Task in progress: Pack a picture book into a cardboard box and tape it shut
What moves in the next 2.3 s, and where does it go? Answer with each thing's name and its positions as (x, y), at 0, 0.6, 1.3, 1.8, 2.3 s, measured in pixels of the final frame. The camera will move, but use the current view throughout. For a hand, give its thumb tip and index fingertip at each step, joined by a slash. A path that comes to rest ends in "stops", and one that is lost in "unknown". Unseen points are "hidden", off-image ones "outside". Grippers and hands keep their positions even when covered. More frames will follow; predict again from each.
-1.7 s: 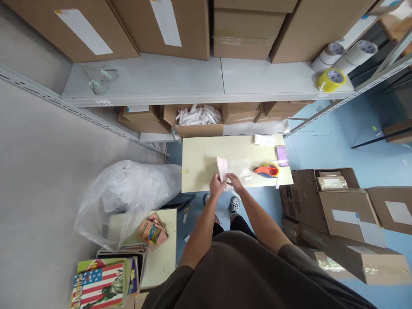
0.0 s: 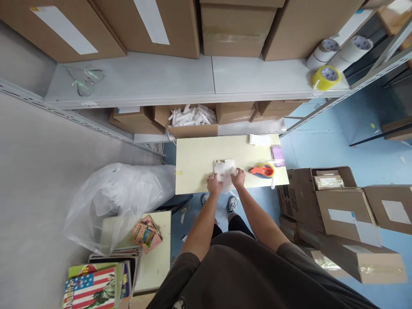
small picture book: (224, 173) (202, 162) (185, 151) (187, 154) (187, 154)
translucent plastic wrap sheet: (226, 175) (205, 164) (189, 154) (189, 158) (189, 158)
left hand: (221, 183)/(218, 174) (200, 172)/(200, 164) (187, 161)/(188, 152) (218, 149)/(220, 139) (192, 168)/(189, 156)
right hand: (232, 175)/(235, 169) (212, 164)/(211, 162) (204, 156)/(204, 148) (242, 163)/(243, 153) (228, 157)/(227, 146)

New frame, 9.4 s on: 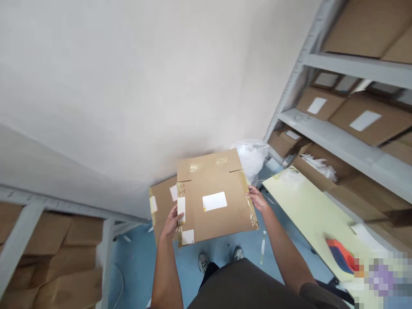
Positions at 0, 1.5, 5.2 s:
cardboard box with white labels: (214, 197) (342, 189) (332, 187)
left hand: (185, 212)/(182, 203) (328, 147)/(321, 144) (320, 164)/(316, 160)
right hand: (247, 194)/(246, 188) (385, 234)/(380, 232) (370, 209)/(361, 211)

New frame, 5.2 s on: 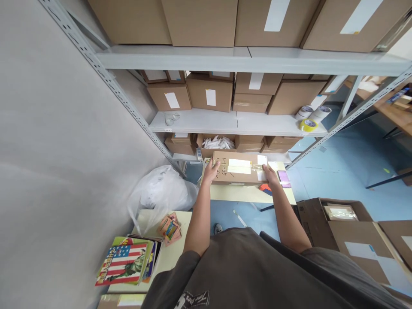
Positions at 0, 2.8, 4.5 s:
cardboard box with white labels: (239, 169) (237, 177) (237, 184)
left hand: (219, 162)/(215, 157) (219, 165)/(216, 162) (221, 173)/(217, 170)

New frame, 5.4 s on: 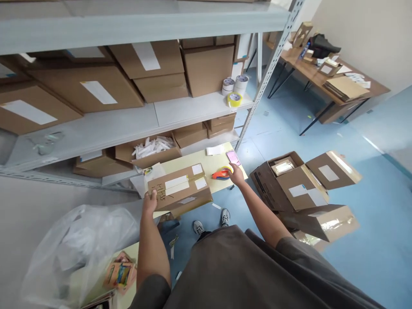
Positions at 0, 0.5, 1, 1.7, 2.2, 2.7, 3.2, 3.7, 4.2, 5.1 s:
cardboard box with white labels: (179, 190) (183, 188) (193, 185) (200, 186) stops
orange and blue tape dispenser: (223, 173) (223, 173) (226, 164) (186, 187) (185, 182) (190, 180) (194, 184) (191, 183) (183, 189) (175, 188)
left hand: (155, 190)/(154, 191) (158, 193)/(158, 192) (169, 187)/(166, 188) (175, 185)/(173, 185) (173, 185)/(173, 184) (172, 184)/(171, 183) (169, 184)/(168, 183) (177, 181)/(181, 187) (162, 191)/(167, 194) (172, 188)/(176, 186)
right hand: (229, 170)/(227, 163) (223, 181)/(221, 176) (228, 171)/(228, 167) (191, 185)/(197, 183) (193, 181)/(198, 179) (196, 181)/(201, 178) (197, 183)/(201, 179) (195, 183)/(201, 180) (187, 188)/(195, 183) (179, 189)/(187, 185)

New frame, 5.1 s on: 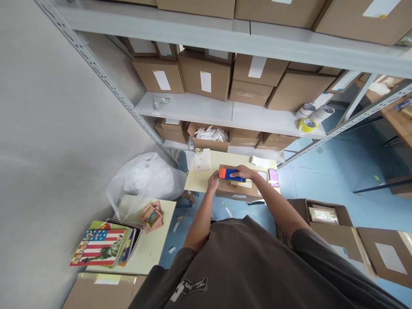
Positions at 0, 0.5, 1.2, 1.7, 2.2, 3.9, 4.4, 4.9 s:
cardboard box with white labels: (239, 183) (242, 182) (242, 181) (242, 181) (238, 178) (241, 173) (234, 173) (236, 165)
orange and blue tape dispenser: (232, 174) (256, 176) (299, 189) (272, 188) (266, 185) hidden (270, 189) (270, 189)
left hand: (218, 173)/(219, 173) (220, 172)/(219, 171) (219, 171)/(218, 171) (219, 171)/(218, 172) (214, 170)/(214, 172) (208, 157)/(211, 160) (219, 181)/(213, 176) (219, 179)/(210, 168)
right hand: (229, 176)/(233, 177) (250, 178)/(258, 179) (291, 189)/(298, 190) (267, 188)/(270, 188) (260, 188)/(262, 187) unknown

